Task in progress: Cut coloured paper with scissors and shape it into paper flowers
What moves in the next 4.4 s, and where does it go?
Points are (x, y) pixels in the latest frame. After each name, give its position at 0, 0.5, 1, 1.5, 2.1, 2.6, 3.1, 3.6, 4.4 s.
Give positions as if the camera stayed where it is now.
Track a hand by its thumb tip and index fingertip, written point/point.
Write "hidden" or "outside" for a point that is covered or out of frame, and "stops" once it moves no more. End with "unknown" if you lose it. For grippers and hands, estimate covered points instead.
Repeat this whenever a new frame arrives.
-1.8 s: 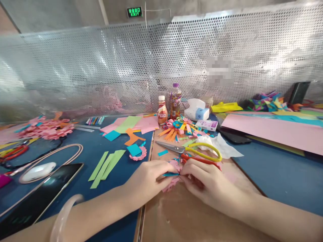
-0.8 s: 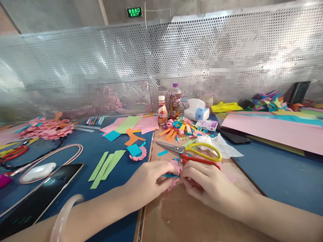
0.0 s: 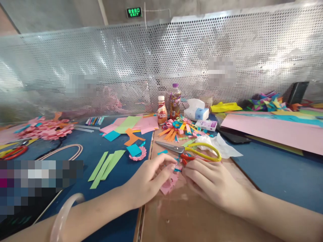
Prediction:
folded blue paper piece: (177, 169) (178, 167) (179, 171) (179, 172) (179, 174) (178, 177) (177, 180) (175, 182) (175, 184)
left hand: (175, 168)/(178, 166) (173, 166)/(174, 172) (173, 172)/(175, 177) (173, 172)/(175, 177) (176, 172)/(175, 179) (177, 174)/(177, 178) (178, 175)/(178, 179) (179, 175)/(178, 177) (180, 179)/(179, 189)
right hand: (192, 176)/(186, 180) (189, 170)/(186, 167) (185, 171)/(183, 178) (184, 172)/(181, 178) (185, 176)/(185, 181) (186, 178)/(183, 183) (185, 180)/(183, 185) stops

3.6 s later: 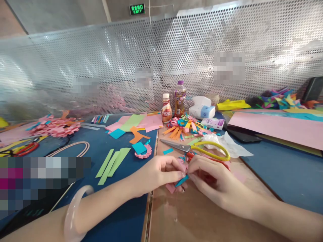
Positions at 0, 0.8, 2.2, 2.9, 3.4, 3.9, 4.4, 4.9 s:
folded blue paper piece: (182, 180) (182, 182) (186, 172) (185, 177) (184, 178) (185, 166) stops
pink paper flower ring: (143, 152) (143, 152) (143, 152) (143, 152) (143, 152) (143, 152) (145, 154) (148, 157)
blue paper square: (139, 148) (139, 148) (139, 148) (139, 148) (139, 148) (139, 148) (143, 152) (146, 156)
left hand: (186, 174)/(185, 175) (188, 178)/(187, 188) (188, 177)/(186, 177) (186, 174)/(188, 173) (184, 173)/(185, 174) (175, 157)/(176, 163) (151, 142)/(151, 143) (152, 146)/(154, 142)
right hand: (192, 178)/(189, 183) (192, 178)/(189, 184) (189, 172)/(196, 182) (191, 171)/(197, 182) (190, 174)/(192, 183) (191, 162)/(198, 174) stops

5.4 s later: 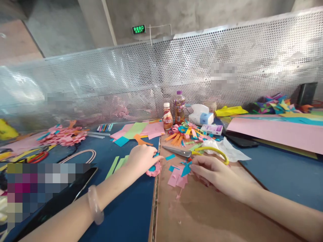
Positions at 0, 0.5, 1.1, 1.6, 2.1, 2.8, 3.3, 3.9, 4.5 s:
folded blue paper piece: (186, 169) (186, 169) (185, 170) (186, 167) (189, 174) (189, 179) (189, 176) (187, 171) (187, 171)
small blue paper petal: hidden hidden hidden (165, 151) (184, 179) (185, 179) (190, 182) (196, 186) (196, 186)
left hand: (162, 157)/(155, 157) (156, 156)/(154, 157) (155, 156)/(157, 157) (166, 153)/(168, 145) (189, 176)/(187, 171) (190, 177)/(185, 173) (188, 171)/(191, 172) (187, 169)/(188, 163) (187, 169)/(188, 167)
right hand: (191, 167)/(199, 178) (191, 166)/(199, 177) (191, 167)/(199, 178) (193, 165)/(200, 176) (194, 172)/(198, 179) (192, 173)/(197, 183) (193, 171)/(197, 181) (192, 167)/(188, 167) (195, 166)/(183, 161)

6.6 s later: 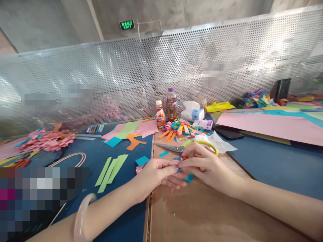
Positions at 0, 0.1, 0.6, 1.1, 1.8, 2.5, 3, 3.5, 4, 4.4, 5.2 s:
left hand: (181, 167)/(186, 169) (181, 168)/(186, 170) (182, 171)/(187, 173) (183, 172)/(188, 173) (184, 175)/(187, 176) (182, 175)/(186, 177) (182, 175)/(187, 177) (182, 175)/(186, 177) (183, 176)/(185, 180) stops
right hand: (187, 166)/(179, 170) (187, 166)/(179, 170) (186, 168)/(182, 171) (184, 167)/(181, 171) (184, 169)/(180, 172) (182, 169)/(180, 165) (180, 170)/(183, 170) (181, 168)/(186, 171) (181, 169)/(184, 175) stops

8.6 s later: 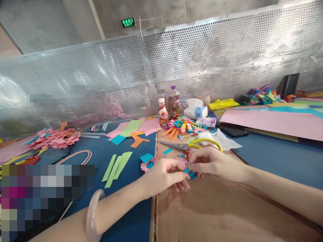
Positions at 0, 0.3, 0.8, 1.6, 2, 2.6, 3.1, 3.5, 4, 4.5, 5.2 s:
folded blue paper piece: (187, 170) (188, 169) (187, 167) (188, 167) (184, 159) (183, 162) (184, 164) (184, 164) (184, 163) (182, 157) (187, 163)
left hand: (191, 175)/(188, 179) (192, 174)/(189, 178) (191, 172)/(187, 178) (189, 169)/(188, 168) (184, 160)/(182, 162) (186, 163)/(183, 161) (186, 164)/(191, 163) (187, 164)/(192, 165) (186, 162)/(189, 165) (184, 158)/(189, 159) (183, 165)/(190, 160)
right hand: (190, 169)/(193, 172) (189, 168)/(192, 172) (189, 167)/(191, 172) (189, 167)/(197, 169) (187, 161)/(187, 167) (185, 166)/(187, 168) (185, 163)/(189, 162) (186, 163)/(187, 163) (185, 161)/(187, 163) (188, 165)/(188, 169) (192, 162)/(196, 172)

